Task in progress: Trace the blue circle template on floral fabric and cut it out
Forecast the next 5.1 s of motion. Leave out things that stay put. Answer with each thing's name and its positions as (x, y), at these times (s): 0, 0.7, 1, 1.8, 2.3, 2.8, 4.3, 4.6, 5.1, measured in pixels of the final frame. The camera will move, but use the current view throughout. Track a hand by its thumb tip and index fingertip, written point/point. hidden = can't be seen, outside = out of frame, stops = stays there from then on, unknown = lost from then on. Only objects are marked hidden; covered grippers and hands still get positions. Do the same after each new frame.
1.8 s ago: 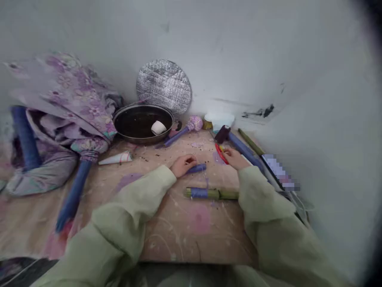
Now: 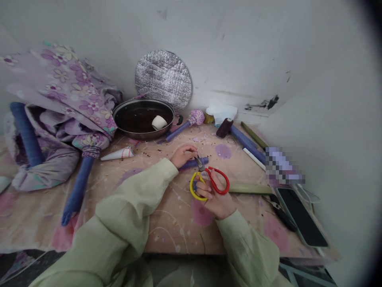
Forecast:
scissors with red and yellow handles: (207, 178) (206, 177) (206, 178) (233, 166) (234, 160) stops
blue thread-wrapped roll: (190, 164) (190, 164) (190, 164) (190, 164) (190, 164) (196, 162) (196, 156) stops
left hand: (199, 154)/(197, 154) (199, 154)/(197, 155) (198, 152)/(196, 152) (192, 146)/(190, 148) (193, 147)/(191, 148) (195, 162)/(198, 158) (199, 151)/(197, 152) stops
right hand: (209, 170)/(203, 178) (209, 170)/(203, 178) (209, 171)/(203, 179) (231, 166)/(235, 170) (208, 157)/(208, 158) (207, 146)/(206, 153) unknown

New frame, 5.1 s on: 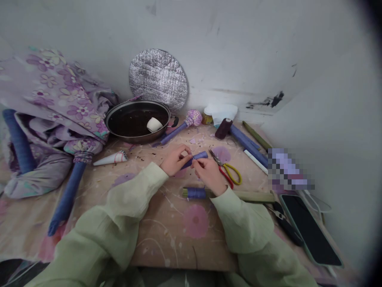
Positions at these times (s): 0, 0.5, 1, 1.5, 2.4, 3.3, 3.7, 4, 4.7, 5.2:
blue thread-wrapped roll: (188, 162) (188, 161) (188, 159) (183, 156) (178, 174) stops
left hand: (192, 156)/(192, 156) (192, 154)/(191, 155) (190, 152)/(189, 153) (186, 148)/(184, 148) (196, 170)/(195, 169) (196, 172)/(196, 173) (196, 173)/(195, 174) (197, 175)/(196, 175) (192, 185)/(197, 186) (192, 185)/(196, 185)
right hand: (193, 161)/(192, 170) (193, 161)/(191, 170) (194, 162)/(192, 170) (196, 161)/(192, 165) (198, 164)/(205, 167) (196, 181)/(199, 178) (200, 178)/(197, 179) (198, 175)/(196, 179) (200, 170)/(193, 167) (203, 172)/(199, 171)

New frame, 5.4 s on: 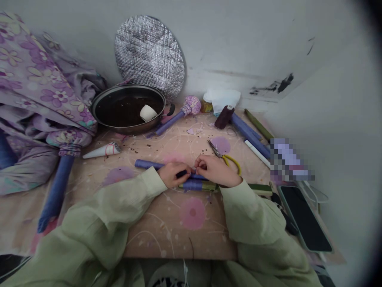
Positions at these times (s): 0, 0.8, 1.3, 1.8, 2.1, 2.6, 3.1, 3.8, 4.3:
right hand: (200, 169)/(196, 169) (200, 173)/(197, 172) (201, 171)/(196, 170) (200, 169)/(196, 168) (201, 168)/(196, 168) (199, 162)/(195, 161) (199, 165)/(196, 165) (201, 171)/(197, 172) (200, 171)/(196, 171)

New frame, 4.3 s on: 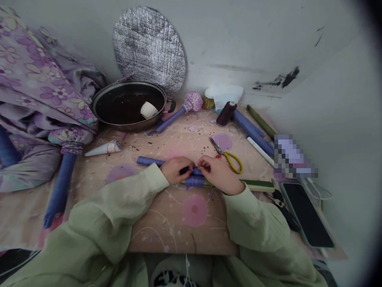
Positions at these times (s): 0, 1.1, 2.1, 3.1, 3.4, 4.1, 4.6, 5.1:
blue thread-wrapped roll: (173, 167) (173, 166) (173, 166) (183, 172) (183, 173) (191, 157) (192, 137) (192, 137)
left hand: (191, 172)/(193, 172) (192, 172)/(194, 173) (193, 172)/(193, 172) (193, 172)/(192, 173) (193, 173)/(193, 174) (192, 162)/(192, 162) (195, 143)/(193, 145) (193, 144)/(193, 145)
right hand: (202, 168)/(198, 168) (205, 166)/(201, 165) (201, 166)/(196, 165) (208, 158)/(204, 157) (207, 157)/(203, 153) (213, 149)/(210, 146) (206, 143)/(203, 141) (196, 141)/(191, 140)

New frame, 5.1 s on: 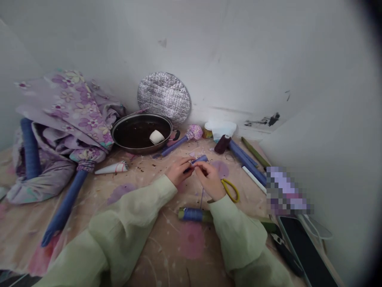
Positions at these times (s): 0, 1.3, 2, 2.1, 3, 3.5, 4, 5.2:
blue thread-wrapped roll: (192, 163) (190, 176) (189, 181) (189, 180) (187, 173) (185, 169) (183, 163) (174, 181)
left hand: (193, 170)/(193, 171) (189, 169)/(189, 169) (192, 173)/(195, 169) (192, 171)/(194, 168) (187, 164)/(187, 164) (185, 159)/(183, 159) (184, 153)/(180, 154) (195, 176)/(193, 175)

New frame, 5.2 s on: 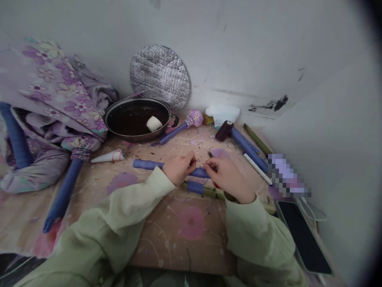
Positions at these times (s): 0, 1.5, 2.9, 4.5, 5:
blue thread-wrapped roll: (173, 169) (180, 153) (180, 181) (160, 160) (177, 156)
left hand: (195, 164)/(193, 163) (181, 143)/(179, 145) (197, 172)/(195, 172) (179, 147)/(180, 147) (180, 145)/(177, 145)
right hand: (205, 166)/(205, 173) (191, 163)/(190, 170) unknown

